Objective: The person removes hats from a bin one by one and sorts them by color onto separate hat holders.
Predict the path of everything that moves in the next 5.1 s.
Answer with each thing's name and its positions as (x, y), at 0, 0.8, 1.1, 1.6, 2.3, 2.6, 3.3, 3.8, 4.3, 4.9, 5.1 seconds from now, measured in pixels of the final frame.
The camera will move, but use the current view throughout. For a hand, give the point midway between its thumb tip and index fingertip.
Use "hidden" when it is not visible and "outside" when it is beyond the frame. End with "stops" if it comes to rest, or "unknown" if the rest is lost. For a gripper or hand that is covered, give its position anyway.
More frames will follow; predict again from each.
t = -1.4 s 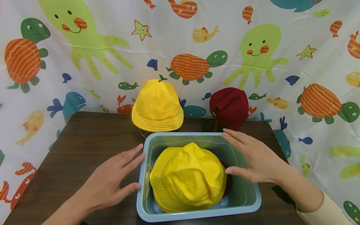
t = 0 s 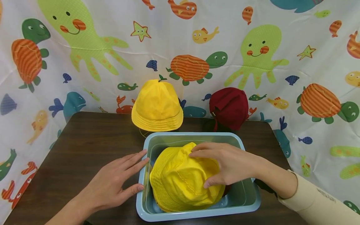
plain yellow bucket hat: (188, 178) (187, 178) (187, 178) (187, 177) (191, 174) (197, 174) (199, 157) (195, 140) (191, 109) (173, 91) (168, 90)
right hand: (185, 169) (185, 170) (186, 171) (188, 165) (198, 156) (208, 150) (212, 127) (208, 101) (203, 66) (174, 50) (164, 51)

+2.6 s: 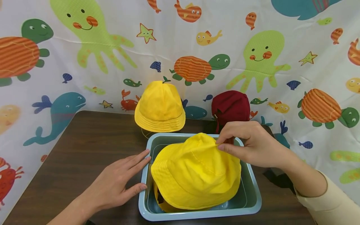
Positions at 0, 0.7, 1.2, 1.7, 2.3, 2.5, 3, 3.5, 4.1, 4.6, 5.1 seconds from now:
plain yellow bucket hat: (196, 171) (199, 154) (196, 137) (193, 107) (177, 90) (172, 89) (163, 91) (160, 100) (160, 104) stops
right hand: (208, 148) (212, 126) (210, 101) (206, 67) (179, 51) (169, 52) (158, 60) (152, 73) (151, 77) (157, 78) (170, 86)

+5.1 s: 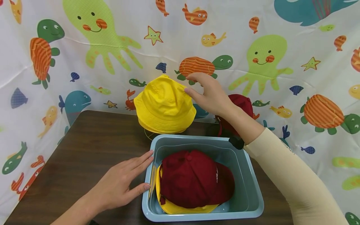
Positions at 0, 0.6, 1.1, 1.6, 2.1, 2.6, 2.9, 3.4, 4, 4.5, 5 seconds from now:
right hand: (174, 86) (182, 100) (187, 119) (189, 136) (184, 149) (181, 159) (181, 161) (180, 163) (182, 165) (184, 164) (188, 161)

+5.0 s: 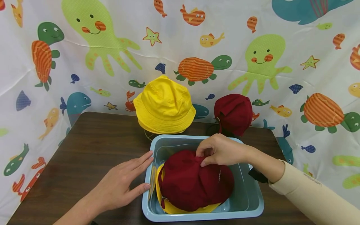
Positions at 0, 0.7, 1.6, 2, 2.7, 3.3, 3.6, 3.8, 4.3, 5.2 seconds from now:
dark red baseball cap: (195, 179) (197, 176) (203, 162) (209, 149) (226, 120) (241, 102) (245, 97) (246, 96) (247, 97) (241, 105)
right hand: (188, 162) (194, 156) (209, 140) (218, 127) (238, 98) (251, 75) (255, 69) (255, 69) (254, 71) (242, 83)

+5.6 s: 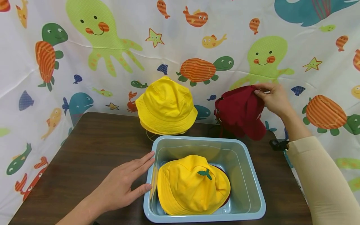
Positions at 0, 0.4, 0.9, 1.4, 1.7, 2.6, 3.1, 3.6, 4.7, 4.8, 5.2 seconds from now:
right hand: (241, 90) (239, 93) (237, 95) (235, 97) (237, 96) (237, 96) (233, 103) (228, 111) (214, 138) (212, 141) (206, 152)

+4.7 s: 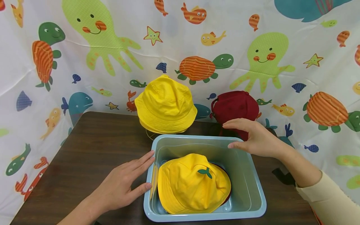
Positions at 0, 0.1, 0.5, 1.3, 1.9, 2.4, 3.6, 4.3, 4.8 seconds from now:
yellow hat with green leaf: (193, 183) (193, 183) (193, 183) (193, 183) (194, 183) (196, 184) (204, 175) (204, 165) (204, 158)
right hand: (214, 137) (212, 140) (206, 151) (196, 166) (195, 169) (196, 165) (204, 153) (208, 140) (207, 127)

